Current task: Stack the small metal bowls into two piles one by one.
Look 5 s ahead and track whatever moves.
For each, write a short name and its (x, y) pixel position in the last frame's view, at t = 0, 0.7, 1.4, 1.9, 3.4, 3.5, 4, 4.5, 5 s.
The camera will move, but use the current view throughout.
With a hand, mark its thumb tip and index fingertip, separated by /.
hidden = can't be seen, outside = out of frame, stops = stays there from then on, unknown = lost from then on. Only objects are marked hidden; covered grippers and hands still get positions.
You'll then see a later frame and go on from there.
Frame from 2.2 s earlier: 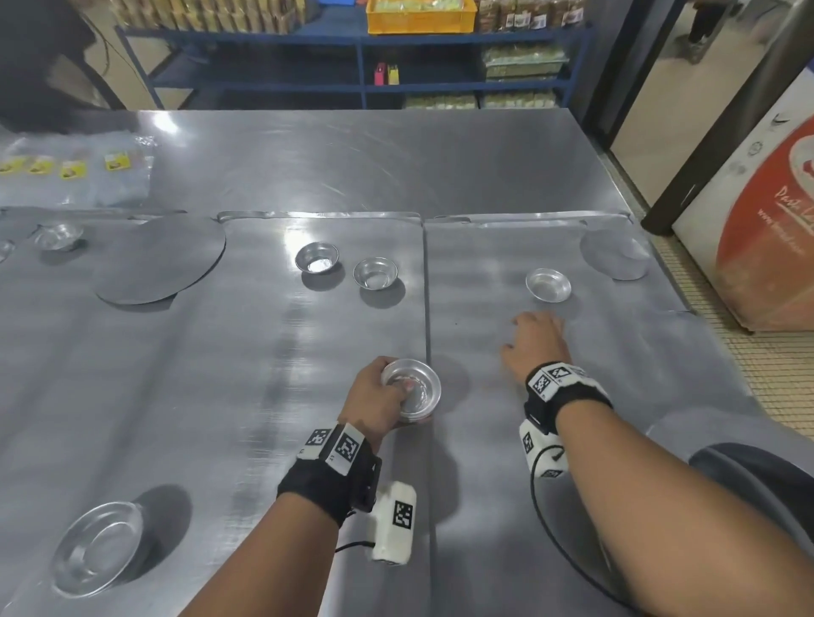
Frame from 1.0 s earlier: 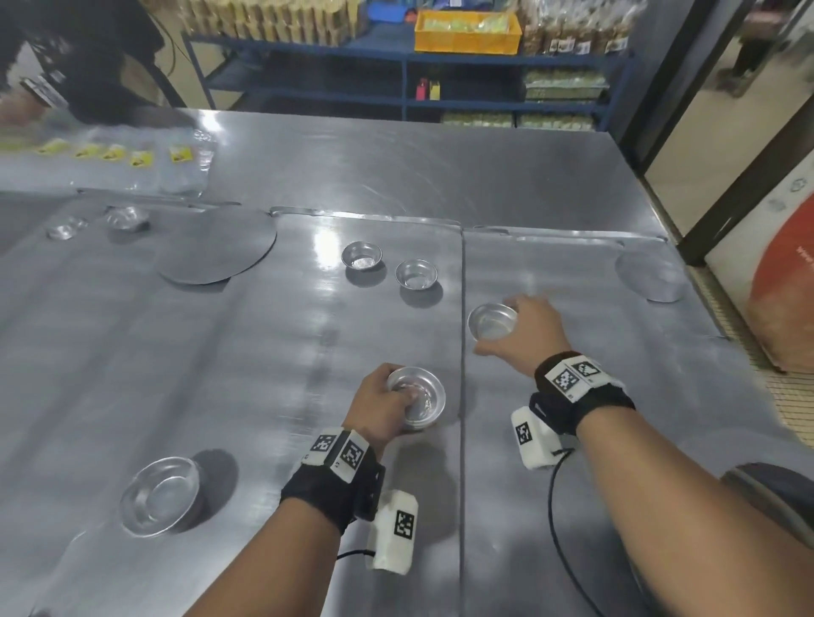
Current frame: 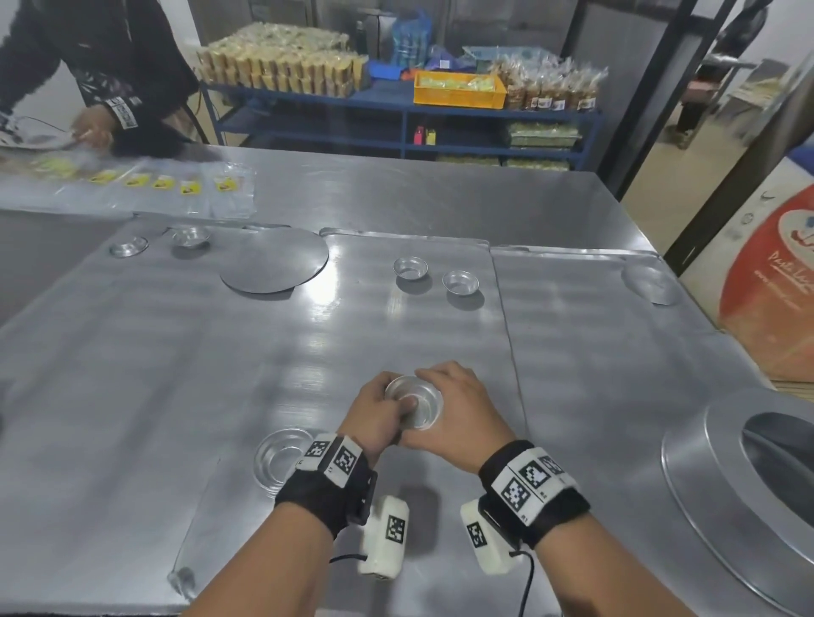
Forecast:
small metal bowl: (415, 402) (389, 368) (386, 352) (383, 354) hidden hidden hidden hidden hidden
small metal bowl: (462, 282) (462, 282) (453, 284) (416, 305) (359, 377) (361, 370) (359, 359) (363, 365) (358, 382)
small metal bowl: (411, 268) (411, 268) (411, 268) (411, 268) (411, 268) (411, 268) (407, 268) (406, 284) (382, 331)
left hand: (415, 402)/(416, 388) (389, 373)/(392, 356) (379, 362)/(383, 344) (379, 360)/(384, 346) (358, 377)/(357, 360) (361, 370)/(361, 354) (358, 359)/(357, 345) (357, 368)/(359, 350) (348, 336)/(357, 364)
right hand: (397, 438)/(413, 373) (449, 350)/(453, 332) (442, 301)/(464, 290) (405, 328)/(416, 291) (408, 346)/(408, 326) (411, 325)/(413, 308) (396, 280)/(417, 267) (400, 304)/(415, 277) (377, 363)/(382, 324)

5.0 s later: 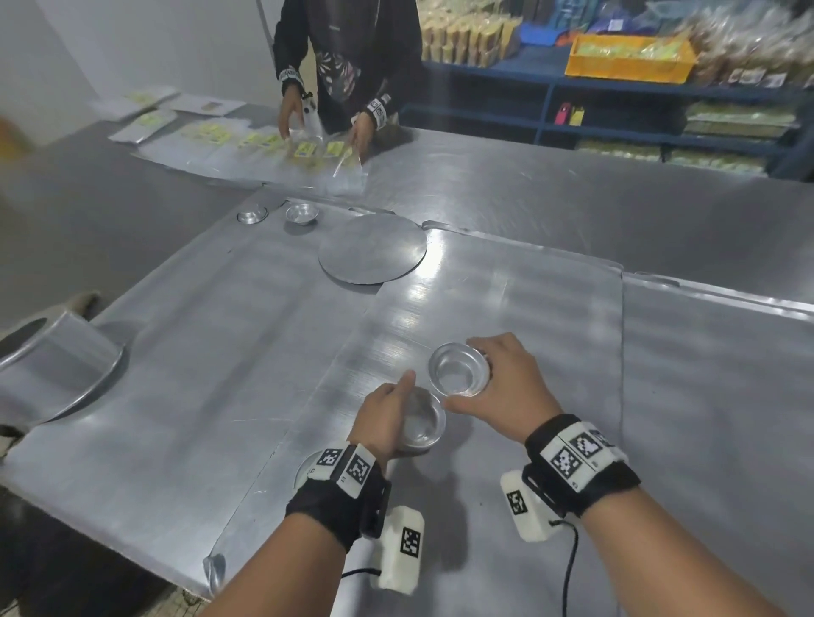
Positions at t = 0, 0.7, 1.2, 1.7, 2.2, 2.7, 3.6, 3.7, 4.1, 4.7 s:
small metal bowl: (458, 370) (423, 434) (388, 420) (293, 359) (222, 302) (213, 294) (179, 307) (170, 308) hidden hidden
small metal bowl: (301, 214) (301, 214) (301, 214) (301, 214) (301, 214) (299, 212) (205, 255) (195, 269) (192, 311) (188, 336)
left hand: (419, 366)/(424, 394) (425, 432)/(426, 410) (388, 418)/(387, 401) (298, 362)/(297, 347) (225, 310)/(237, 299) (218, 306)/(227, 293) (173, 277)/(200, 300) (154, 267)/(201, 296) (191, 314)/(192, 313) (179, 335)/(179, 320)
right hand: (443, 408)/(460, 360) (401, 477)/(417, 407) (416, 453)/(396, 380) (322, 330)/(322, 305) (287, 247)/(306, 236) (280, 219)/(309, 216) (185, 278)/(203, 236) (175, 293)/(191, 250) (160, 335)/(175, 288) (211, 323)/(212, 295)

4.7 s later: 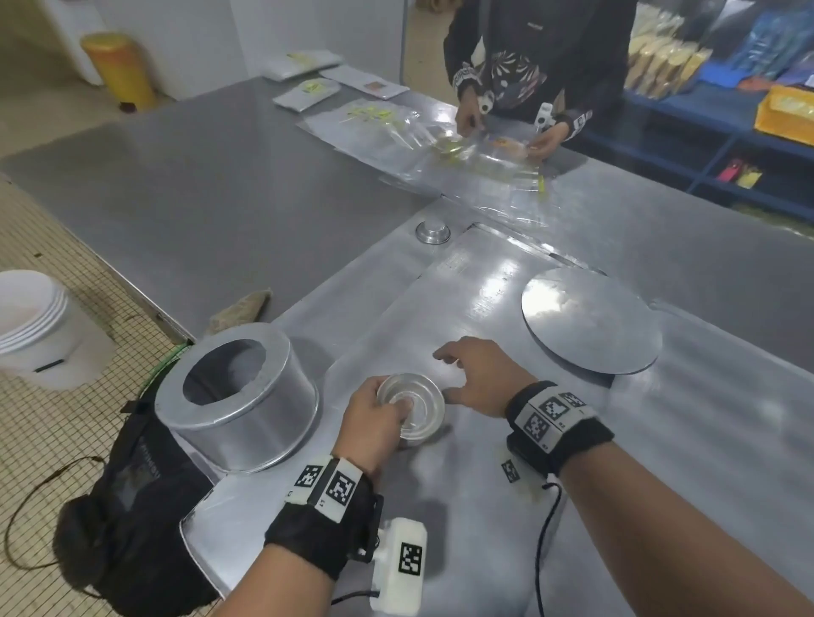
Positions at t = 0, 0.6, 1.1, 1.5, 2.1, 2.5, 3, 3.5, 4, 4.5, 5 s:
small metal bowl: (411, 406) (400, 357) (397, 351) (398, 361) (416, 411) (483, 487) hidden hidden hidden hidden hidden
small metal bowl: (432, 233) (432, 233) (427, 232) (414, 244) (434, 290) (525, 445) (603, 587) outside outside outside outside
left hand: (406, 405)/(407, 385) (396, 353)/(398, 339) (394, 346)/(395, 330) (394, 357)/(397, 339) (414, 409)/(413, 391) (452, 414)/(492, 433) (600, 594)/(613, 556) outside/(613, 609) outside outside/(561, 616) outside/(609, 600)
right hand: (439, 396)/(433, 352) (430, 261)/(443, 247) (424, 241)/(437, 222) (411, 250)/(419, 223) (419, 312)/(434, 264) (503, 478)/(546, 408) outside/(664, 601) outside outside outside outside

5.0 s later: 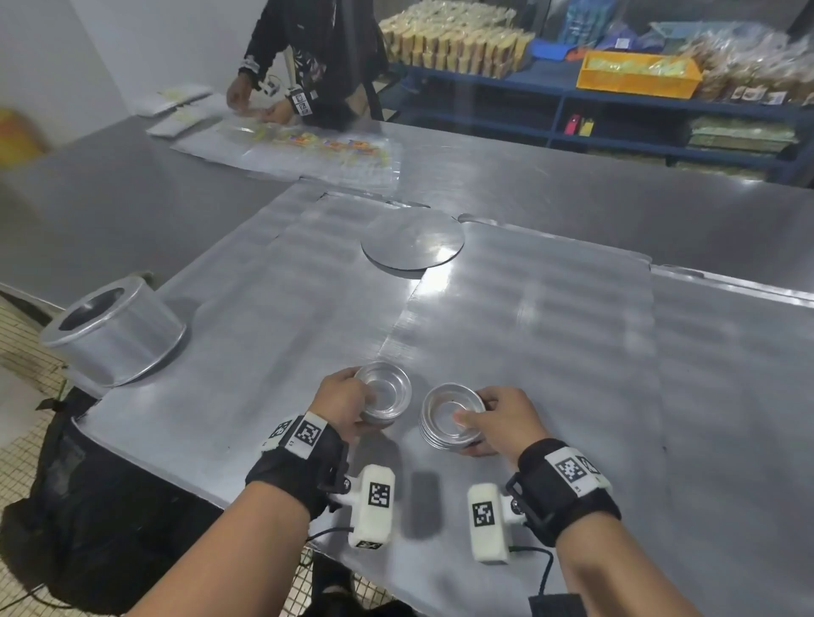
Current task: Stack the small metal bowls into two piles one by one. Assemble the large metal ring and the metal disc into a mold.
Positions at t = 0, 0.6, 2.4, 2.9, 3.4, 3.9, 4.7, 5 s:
small metal bowl: (383, 389) (487, 352) (563, 219) stops
stack of small metal bowls: (452, 416) (560, 363) (597, 228) stops
large metal ring: hidden outside outside outside outside outside (776, 431) (675, 376)
left hand: (369, 407)/(380, 377) (492, 357)/(489, 336) (557, 210)/(551, 210) (672, 232)/(666, 243) outside outside outside (696, 304)/(653, 346)
right hand: (453, 418)/(460, 409) (566, 366)/(570, 362) (605, 226)/(619, 231) (714, 262)/(709, 267) outside outside outside outside

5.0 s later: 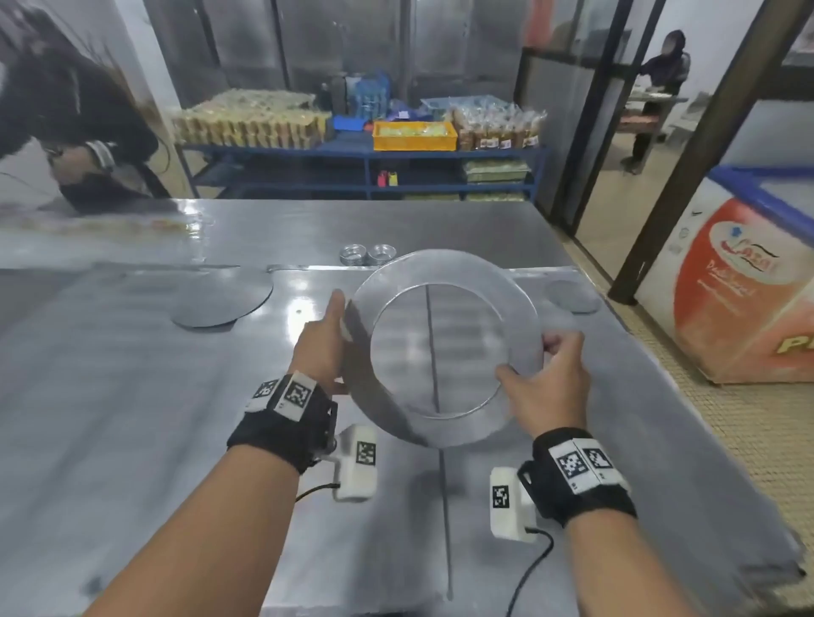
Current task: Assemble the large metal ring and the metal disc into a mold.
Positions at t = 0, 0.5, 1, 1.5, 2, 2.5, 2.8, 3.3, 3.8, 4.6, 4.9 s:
large metal ring: (440, 349) (321, 341) (291, 416) (293, 456) (299, 465) (309, 474) stops
large flat metal disc: (221, 298) (221, 298) (221, 298) (221, 298) (221, 298) (221, 298) (221, 298) (221, 298) (229, 304) (209, 262) (210, 247)
left hand: (343, 287)/(353, 325) (191, 342)/(224, 348) (142, 374)/(177, 371) (147, 467)/(163, 424) (153, 480)/(169, 433) (175, 429)/(162, 445) (172, 367)/(158, 383) (165, 305)/(156, 304) (206, 295)/(177, 289) (173, 264)/(133, 243) (168, 254)/(114, 228)
right hand: (502, 368)/(541, 346) (387, 330)/(387, 335) (334, 360)/(341, 395) (331, 467)/(324, 453) (339, 470)/(337, 460) (314, 424)/(333, 422) (279, 383)/(299, 371) (236, 304)/(249, 300) (221, 301)/(263, 290) (214, 270)/(253, 250) (223, 255)/(267, 225)

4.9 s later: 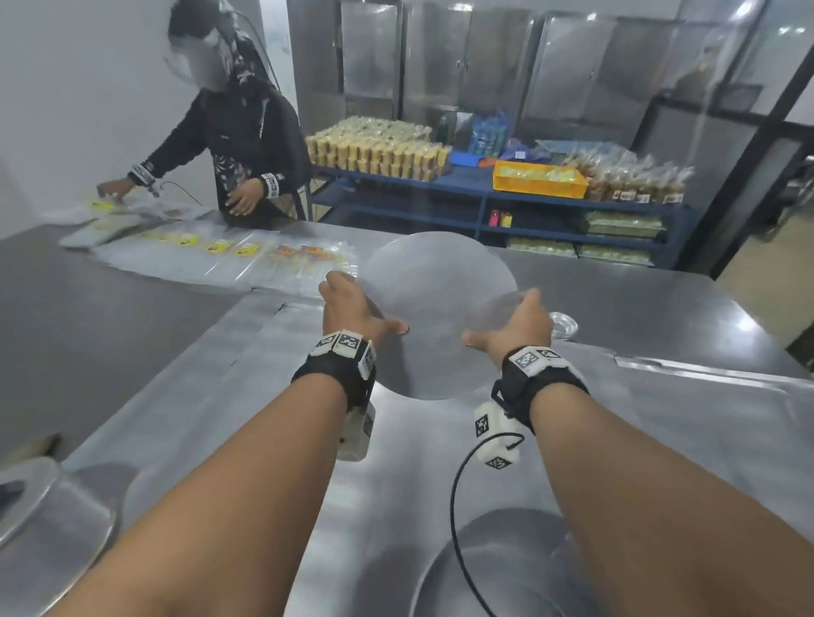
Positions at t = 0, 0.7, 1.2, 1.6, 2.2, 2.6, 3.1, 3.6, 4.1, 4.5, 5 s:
large metal ring: (509, 572) (509, 572) (509, 572) (509, 572) (494, 598) (494, 591) (535, 455) (598, 382) (686, 347) (731, 314) (728, 317)
large flat metal disc: (438, 315) (580, 540) outside outside outside outside (585, 517) (653, 410) (761, 353) (790, 322) (777, 326)
left hand: (409, 325)/(352, 285) (542, 556)/(457, 466) (513, 598)/(458, 575) outside/(452, 578) outside outside/(414, 614) (473, 496)/(482, 490) (581, 447)/(560, 429) (743, 400)/(710, 394) (753, 348)/(742, 348) (747, 340)/(739, 341)
right hand: (465, 333)/(516, 303) (623, 568)/(699, 508) outside/(649, 558) (637, 616)/(647, 612) outside outside (688, 568)/(686, 550) (714, 504)/(702, 473) (795, 418)/(787, 408) outside (802, 351)/(804, 350)

